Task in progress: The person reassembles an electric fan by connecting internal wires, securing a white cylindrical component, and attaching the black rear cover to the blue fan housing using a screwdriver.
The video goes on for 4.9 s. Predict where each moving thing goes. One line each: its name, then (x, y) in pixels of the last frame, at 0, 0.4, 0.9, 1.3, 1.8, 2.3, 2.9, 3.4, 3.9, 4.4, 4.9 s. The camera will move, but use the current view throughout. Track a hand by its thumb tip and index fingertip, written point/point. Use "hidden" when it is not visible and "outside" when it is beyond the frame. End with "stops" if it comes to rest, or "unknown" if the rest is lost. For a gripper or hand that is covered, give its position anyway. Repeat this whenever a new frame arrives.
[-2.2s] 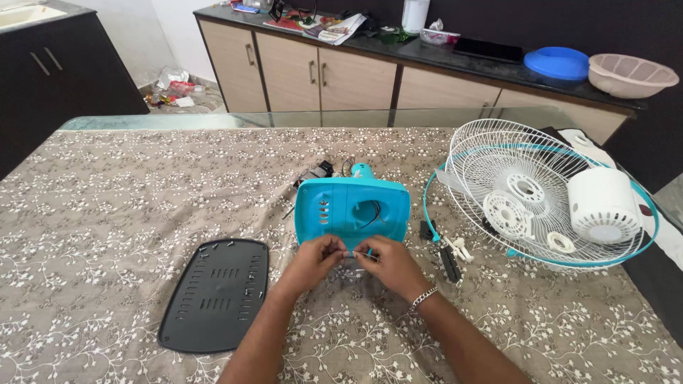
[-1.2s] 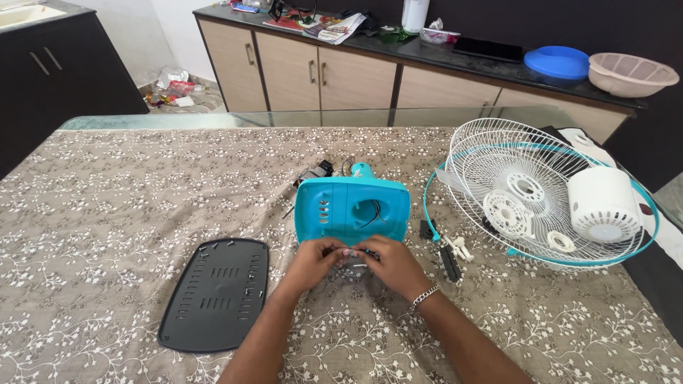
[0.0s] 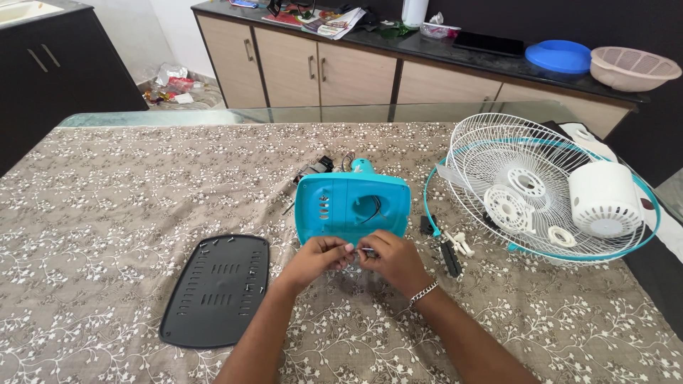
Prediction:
white cylindrical capacitor with wire leads: (367, 252) (368, 253) (370, 248) (366, 254) (369, 252) (391, 245) (406, 238) (403, 242) (394, 244) (392, 254) (387, 260)
left hand: (348, 249)/(352, 254) (350, 253)/(353, 252) (340, 236)/(346, 252) (348, 252)/(350, 255) (347, 251)/(350, 252) (353, 237)/(348, 223) (364, 225)/(363, 216) (367, 210)/(365, 204) (358, 215)/(352, 213) (363, 220)/(350, 210) (363, 221)/(347, 207)
right hand: (358, 258)/(363, 247) (356, 260)/(362, 250) (359, 253)/(362, 246) (355, 258)/(359, 249) (356, 256)/(359, 248) (410, 205)/(405, 202) (427, 199)/(422, 197) (404, 210)/(404, 208) (390, 217)/(390, 205) (382, 221)/(376, 216) (374, 224)/(370, 219)

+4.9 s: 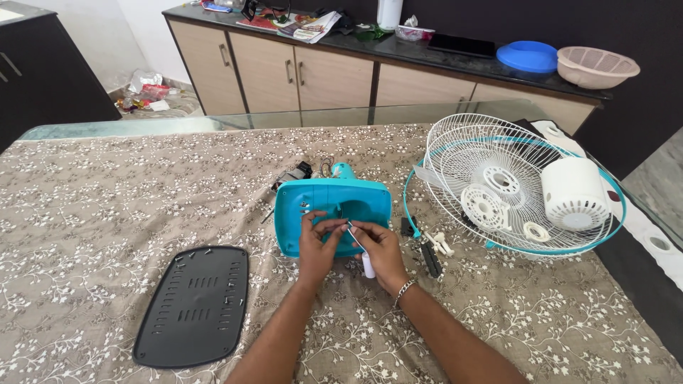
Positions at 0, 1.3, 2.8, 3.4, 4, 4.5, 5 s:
white cylindrical capacitor with wire leads: (368, 266) (360, 275) stops
left hand: (343, 228)/(326, 214) (345, 233)/(331, 221) (336, 236)/(344, 228) (343, 230)/(345, 231) (335, 237)/(340, 228) (342, 231)/(342, 225) (342, 236)/(343, 232)

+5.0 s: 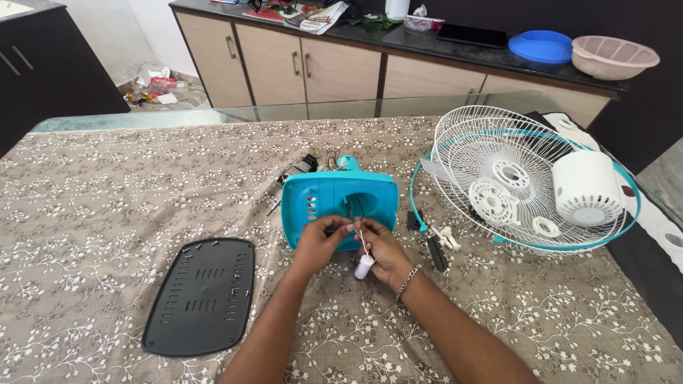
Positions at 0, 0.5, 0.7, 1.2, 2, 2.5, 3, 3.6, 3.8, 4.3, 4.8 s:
left hand: (349, 230)/(350, 226) (342, 225)/(345, 216) (344, 230)/(351, 220) (347, 231)/(346, 227) (345, 226)/(349, 226) (341, 228)/(343, 223) (344, 228)/(345, 222) (342, 227)/(344, 219) (344, 226)/(346, 223) (345, 228)/(346, 222) (336, 226)/(341, 228)

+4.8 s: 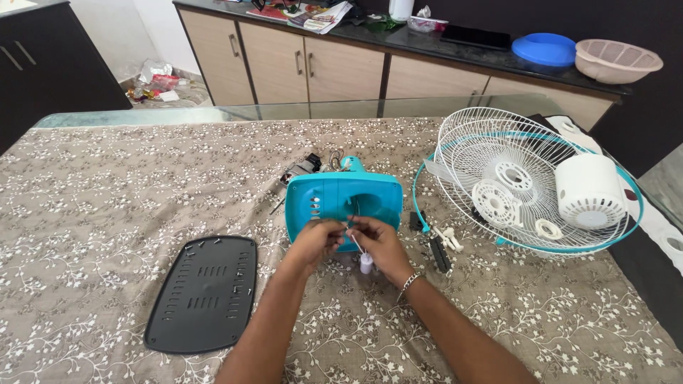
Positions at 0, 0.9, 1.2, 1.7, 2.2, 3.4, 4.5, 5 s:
white cylindrical capacitor with wire leads: (366, 262) (379, 245) (367, 253) (356, 245) (387, 234) (375, 250) hidden hidden
left hand: (338, 227)/(343, 229) (306, 203)/(291, 191) (295, 202)/(288, 198) (290, 204)/(270, 196) (356, 229)/(358, 215) (357, 231)/(356, 221) (345, 224)/(349, 215) (350, 227)/(350, 220)
right hand: (353, 232)/(348, 220) (378, 217)/(373, 215) (350, 264)/(355, 229) (369, 231)/(363, 228) (389, 212)/(385, 212) (367, 231)/(362, 223) (362, 229)/(360, 218) (363, 225)/(367, 222)

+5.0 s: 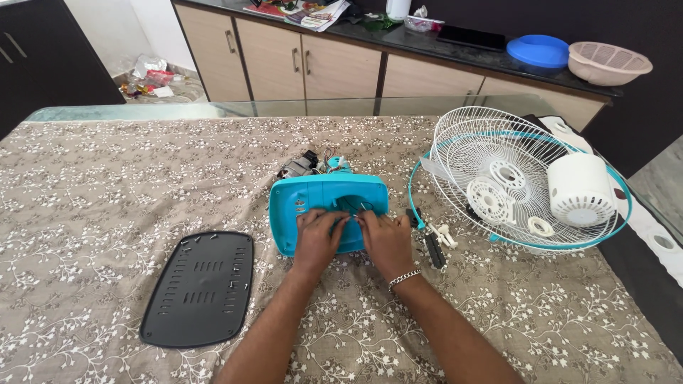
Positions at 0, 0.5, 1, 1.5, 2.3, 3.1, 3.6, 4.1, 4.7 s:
right hand: (359, 221)/(363, 217) (358, 223)/(358, 217) (358, 223)/(358, 218) (359, 224)/(357, 218) (357, 223)/(353, 219) (352, 224)/(347, 209) (353, 225)/(349, 217) stops

